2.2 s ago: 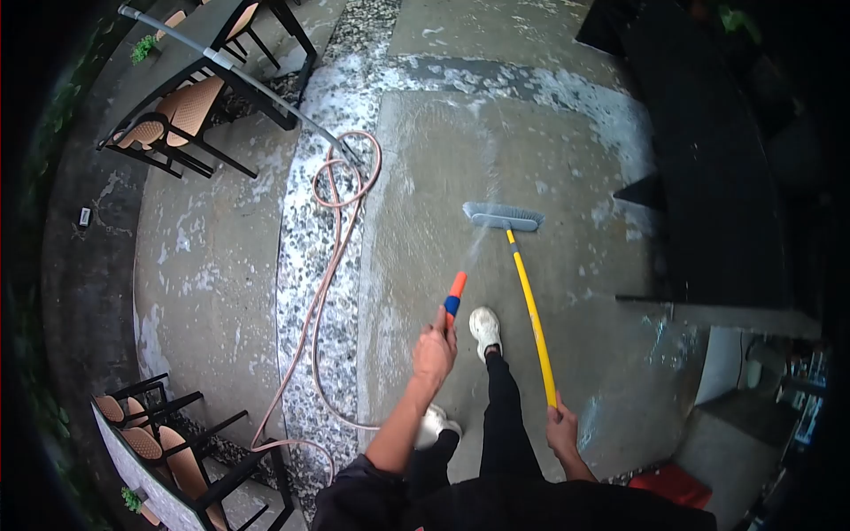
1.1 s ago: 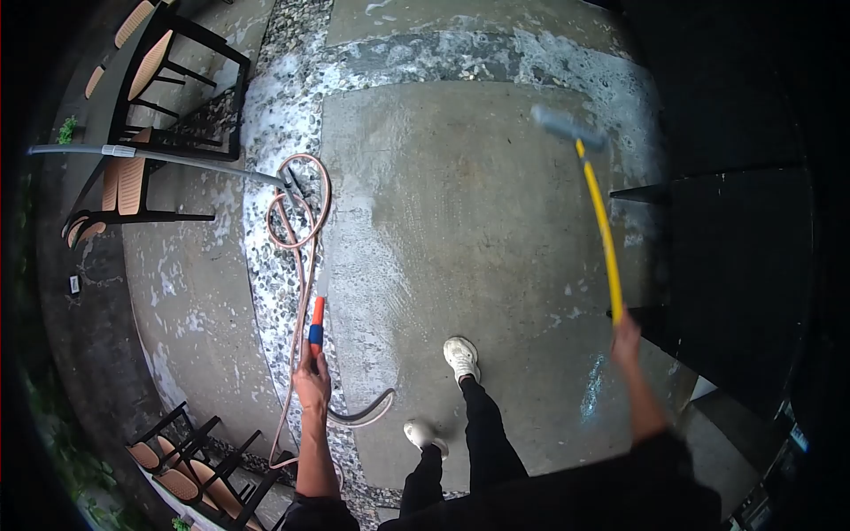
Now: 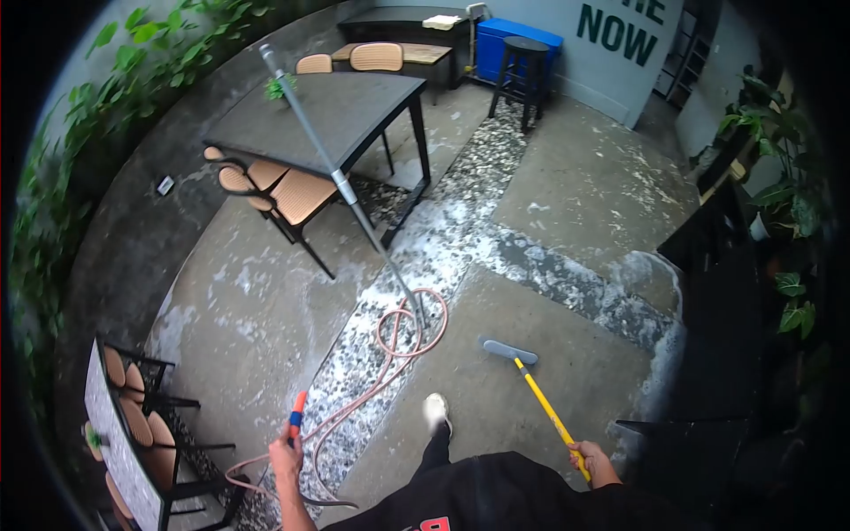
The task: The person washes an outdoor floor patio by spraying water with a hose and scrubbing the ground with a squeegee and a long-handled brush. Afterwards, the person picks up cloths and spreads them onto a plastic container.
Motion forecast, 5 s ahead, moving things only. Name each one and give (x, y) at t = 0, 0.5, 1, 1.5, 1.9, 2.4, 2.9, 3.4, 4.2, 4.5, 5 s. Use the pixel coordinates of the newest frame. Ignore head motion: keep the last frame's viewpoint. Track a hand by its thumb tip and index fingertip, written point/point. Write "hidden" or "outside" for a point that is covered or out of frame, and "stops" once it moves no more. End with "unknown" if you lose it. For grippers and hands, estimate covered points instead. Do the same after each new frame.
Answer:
garden hose with orange and blue nozzle: (296, 417) (402, 188) (481, 127) (501, 68) (496, 55) (490, 33) (478, 17) (455, 13) (424, 16) stops
yellow long-handled floor brush: (549, 409) (592, 369) (625, 248) (604, 142) (586, 120) (551, 79) (526, 54) (502, 41) (496, 33) (494, 37) (486, 40)
left hand: (296, 436)/(286, 420) (398, 210)/(392, 193) (479, 137)/(471, 128) (501, 73)/(495, 69) (500, 60)/(492, 56) (494, 35)/(486, 33) (480, 19)/(474, 18) (459, 15)/(453, 14) (428, 16)/(421, 16) stops
right hand: (568, 445)/(571, 448) (597, 414)/(595, 421) (637, 276)/(637, 281) (624, 166)/(623, 170) (608, 134)/(607, 136) (571, 85)/(569, 88) (550, 59)/(547, 60) (520, 42)/(517, 44) (504, 29)/(505, 31) (506, 35)/(507, 36) (502, 36)/(501, 38)

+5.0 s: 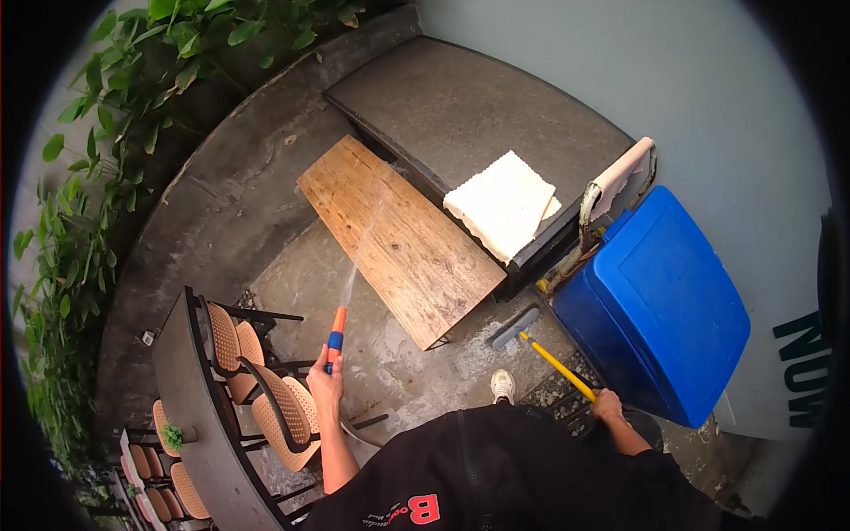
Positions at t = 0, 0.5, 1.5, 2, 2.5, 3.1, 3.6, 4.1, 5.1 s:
garden hose with orange and blue nozzle: (335, 340) (344, 321) (338, 333) (348, 335) (364, 319) (365, 307) (351, 303) (363, 297) (356, 310)
yellow long-handled floor brush: (564, 370) (615, 340) (606, 329) stops
cream cloth with zigzag edges: (502, 203) (502, 203) (502, 203) (495, 205) (600, 171) (654, 150) (736, 286) (719, 295) (675, 222)
pale pink cloth: (620, 175) (620, 175) (620, 175) (620, 175) (620, 175) (661, 175) (707, 295) (709, 294) (714, 292)
left hand: (338, 359)/(323, 347) (347, 340)/(331, 328) (345, 353)/(328, 343) (356, 355)/(336, 347) (372, 338)/(352, 329) (371, 329)/(353, 315) (358, 326)/(339, 314) (367, 319)/(349, 306) (362, 332)/(343, 320)
right hand: (598, 404)/(598, 390) (656, 341)/(650, 338) (587, 276)/(589, 269) (529, 197)/(532, 193) (641, 159)/(647, 162) (703, 158)/(700, 155) (739, 265)/(741, 266) (743, 319)/(742, 322) (732, 225)/(737, 221)

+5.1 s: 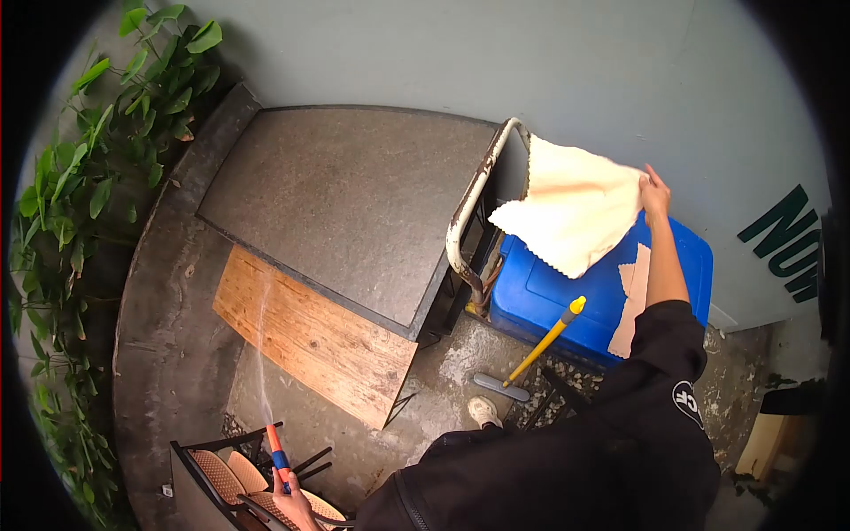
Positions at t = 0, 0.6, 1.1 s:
cream cloth with zigzag edges: (574, 203) (567, 238) (567, 238)
right hand: (646, 178)/(650, 168) (605, 286)/(604, 278) (636, 312)/(636, 314)

